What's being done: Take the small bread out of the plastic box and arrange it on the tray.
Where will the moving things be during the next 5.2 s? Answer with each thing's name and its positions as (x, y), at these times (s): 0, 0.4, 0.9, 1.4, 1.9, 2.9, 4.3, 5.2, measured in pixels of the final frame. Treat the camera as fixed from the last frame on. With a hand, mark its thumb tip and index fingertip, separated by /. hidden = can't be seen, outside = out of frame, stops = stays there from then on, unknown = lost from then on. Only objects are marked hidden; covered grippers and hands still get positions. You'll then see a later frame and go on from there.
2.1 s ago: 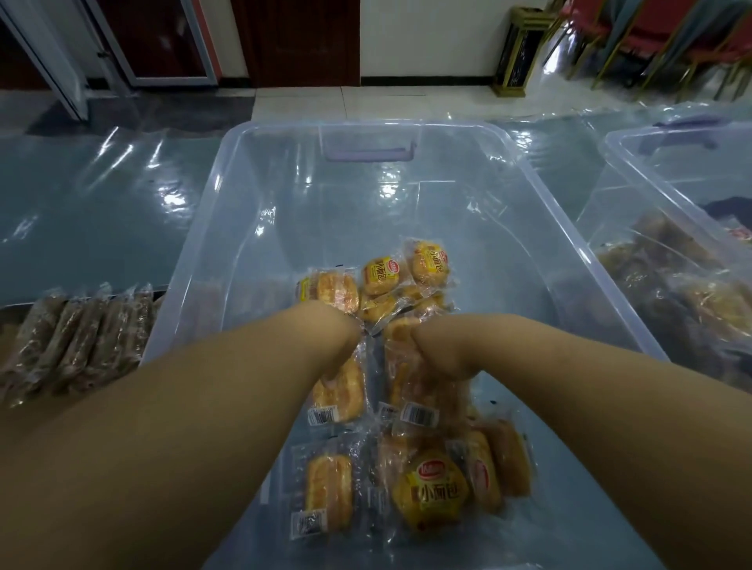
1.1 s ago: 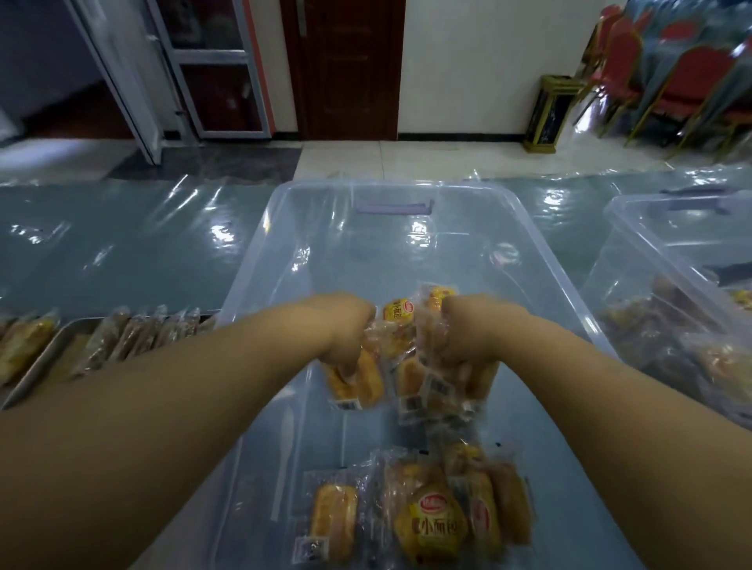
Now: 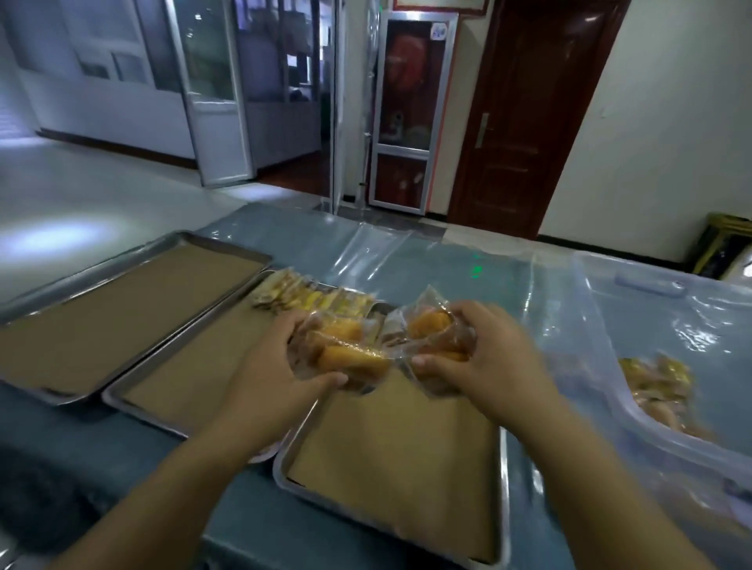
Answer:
bunch of wrapped small breads: (343, 353) (171, 355) (134, 285) (149, 251) (193, 230) (215, 236) (169, 240) hidden
bunch of wrapped small breads: (432, 343) (255, 347) (198, 280) (178, 239) (208, 229) (217, 229) (193, 243) hidden
left hand: (347, 385)/(331, 324) (189, 389)/(176, 335) (145, 316)/(135, 284) (162, 280)/(161, 255) (211, 256)/(204, 241) (229, 268)/(233, 251) (252, 334)/(267, 314) (512, 343)/(513, 333)
right hand: (413, 362)/(433, 317) (269, 371)/(286, 338) (205, 301)/(230, 292) (199, 271)/(219, 261) (229, 248)/(250, 243) (238, 261)/(246, 253) (297, 347)/(318, 333) (561, 330)/(563, 314)

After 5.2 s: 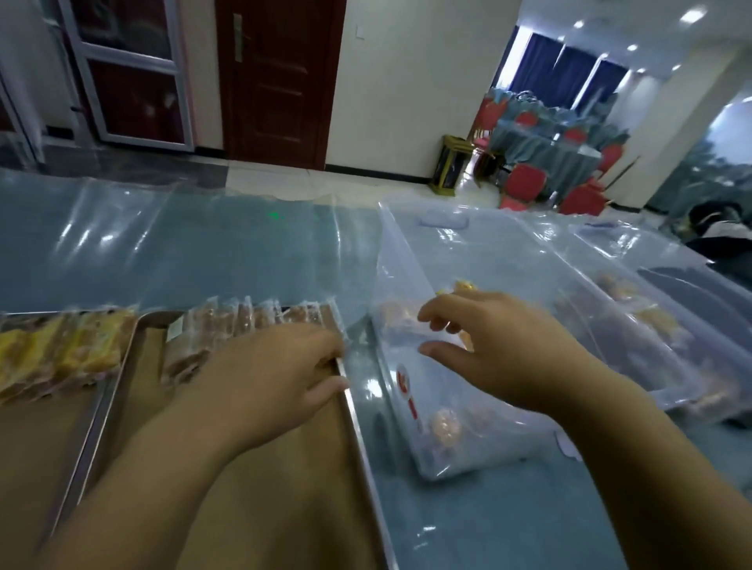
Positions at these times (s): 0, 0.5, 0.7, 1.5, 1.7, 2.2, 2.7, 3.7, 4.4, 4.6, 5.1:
bunch of wrapped small breads: (445, 428) (445, 428) (445, 428) (445, 428) (453, 439) (472, 413) (487, 420) (501, 256) outside outside outside
bunch of wrapped small breads: hidden (520, 411) (520, 411) (521, 419) (522, 407) (535, 372) (534, 357) (566, 229) (105, 542) outside outside
left hand: (360, 375)/(354, 353) (519, 329)/(503, 311) (518, 350)/(509, 331) (450, 410)/(446, 394) (451, 418)/(450, 402) (473, 396)/(472, 382) (488, 411)/(488, 390) (512, 273)/(480, 243) outside unknown
right hand: (413, 340)/(406, 311) (531, 342)/(514, 318) (537, 375)/(506, 351) (528, 409)/(505, 397) (529, 404)/(516, 393) (533, 360)/(522, 356) (536, 348)/(541, 342) (542, 248)/(577, 210) outside/(123, 502) outside outside

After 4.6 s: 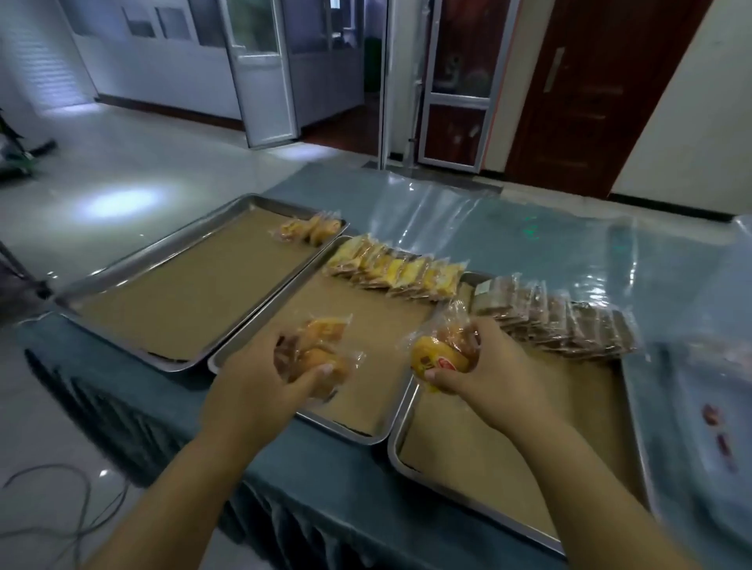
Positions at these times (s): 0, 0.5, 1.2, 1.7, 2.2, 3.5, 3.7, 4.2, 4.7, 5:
bunch of wrapped small breads: (317, 356) (220, 272) (196, 231) (226, 189) (249, 202) (254, 208) (252, 212) (252, 212) (252, 212) hidden
bunch of wrapped small breads: (444, 350) (329, 291) (256, 243) (259, 206) (277, 214) stops
left hand: (330, 371)/(308, 345) (228, 281)/(210, 269) (199, 236)/(190, 228) (231, 197)/(217, 185) (248, 211)/(250, 195) (246, 224)/(251, 201) (232, 222)/(238, 203) (233, 255)/(243, 243) (306, 327)/(324, 308) (395, 349)/(404, 330)
right hand: (423, 374)/(454, 333) (308, 292)/(340, 277) (235, 233)/(266, 229) (245, 192)/(272, 178) (271, 208)/(284, 194) (263, 222)/(283, 207) (261, 221)/(278, 211) (266, 260)/(285, 247) (355, 351)/(378, 325) (453, 356)/(468, 328)

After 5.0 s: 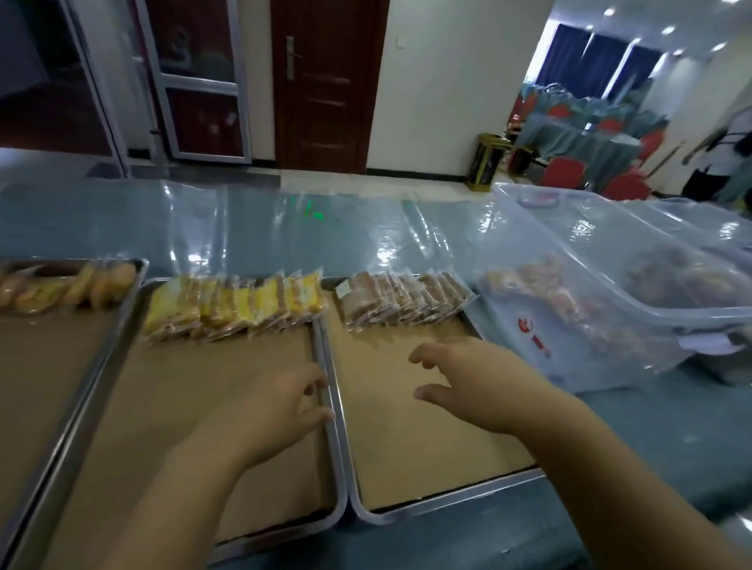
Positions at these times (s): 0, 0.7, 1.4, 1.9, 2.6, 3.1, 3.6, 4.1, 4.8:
bunch of wrapped small breads: hidden hidden (586, 301) (586, 301) (596, 300) (591, 292) (615, 229) (684, 182) (375, 401)
bunch of wrapped small breads: hidden hidden (655, 333) (633, 356) (639, 350) (643, 340) (646, 268) (702, 196) (465, 322)
left hand: (337, 408)/(335, 381) (530, 274)/(520, 263) (605, 286)/(593, 277) (567, 297)/(575, 288) (570, 303)/(601, 285) (574, 291)/(581, 280) (596, 248)/(584, 232) (671, 192)/(613, 170) (375, 386)/(323, 352)
right hand: (408, 386)/(401, 350) (584, 258)/(573, 248) (645, 312)/(626, 303) (627, 347)/(600, 336) (634, 338)/(604, 331) (633, 332)/(607, 328) (635, 279)/(633, 257) (660, 211)/(677, 176) (431, 340)/(454, 299)

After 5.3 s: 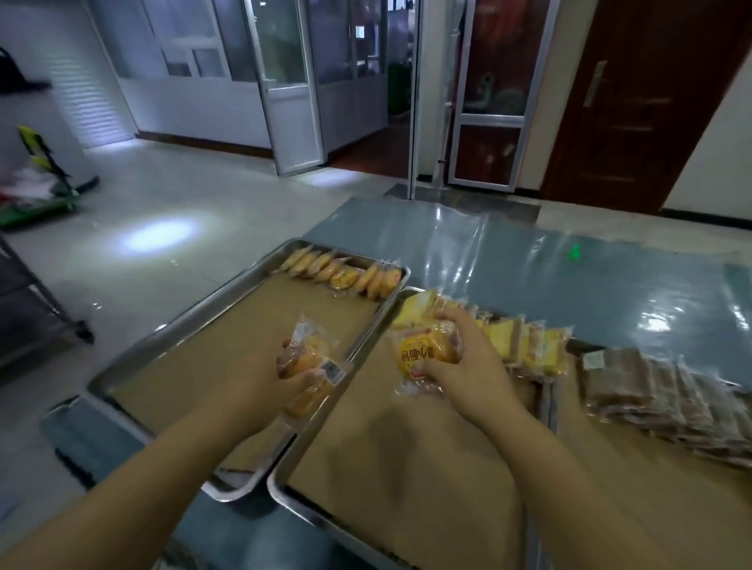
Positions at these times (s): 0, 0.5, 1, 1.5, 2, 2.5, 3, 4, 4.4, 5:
bunch of wrapped small breads: (308, 370) (283, 329) (299, 291) (322, 285) (312, 290) (329, 282) (309, 270) hidden hidden hidden
bunch of wrapped small breads: (427, 349) (353, 317) (343, 298) (347, 306) (341, 325) (364, 308) (380, 296) (380, 296) hidden hidden
left hand: (323, 370)/(304, 348) (296, 331)/(287, 322) (312, 290)/(299, 299) (332, 294)/(333, 285) (307, 324)/(325, 293) (340, 297)/(341, 286) (330, 302)/(334, 289) outside outside outside
right hand: (415, 369)/(429, 312) (336, 324)/(359, 297) (327, 294)/(349, 284) (329, 306)/(346, 298) (322, 330)/(338, 301) (339, 309)/(363, 289) (387, 329)/(399, 309) outside outside outside

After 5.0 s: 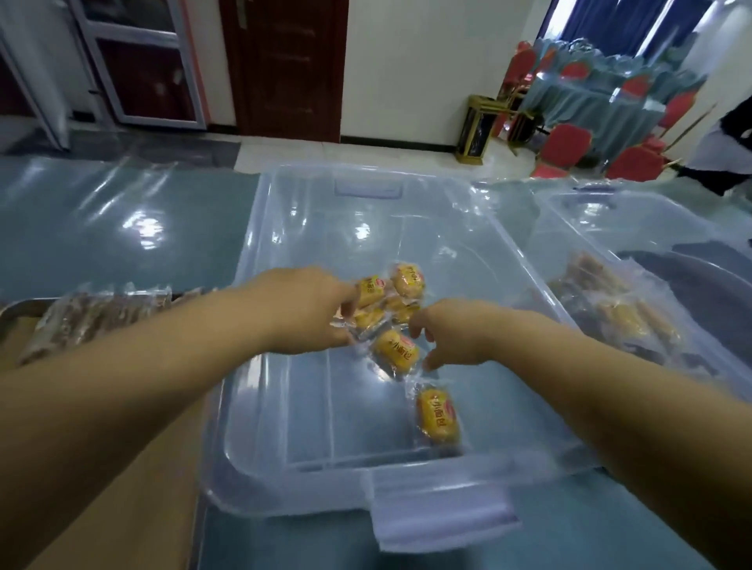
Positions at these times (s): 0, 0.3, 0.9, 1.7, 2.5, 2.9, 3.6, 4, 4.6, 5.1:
bunch of wrapped small breads: (369, 303) (369, 303) (369, 303) (369, 303) (374, 298) (368, 291) (350, 221) (147, 189) outside outside
bunch of wrapped small breads: (436, 415) (436, 415) (434, 393) (404, 367) (417, 397) (427, 392) (433, 256) (332, 201) outside outside
left hand: (356, 335)/(351, 312) (349, 346)/(341, 320) (356, 318)/(351, 299) (349, 339)/(346, 324) (387, 331)/(384, 289) (372, 308)/(378, 291) (336, 210)/(344, 190) (120, 195)/(112, 140) unknown
right hand: (420, 368)/(408, 334) (428, 388)/(402, 364) (433, 373)/(423, 357) (401, 365)/(392, 342) (401, 386)/(388, 348) (411, 367)/(411, 346) (429, 268)/(444, 232) (296, 226)/(342, 156) outside outside

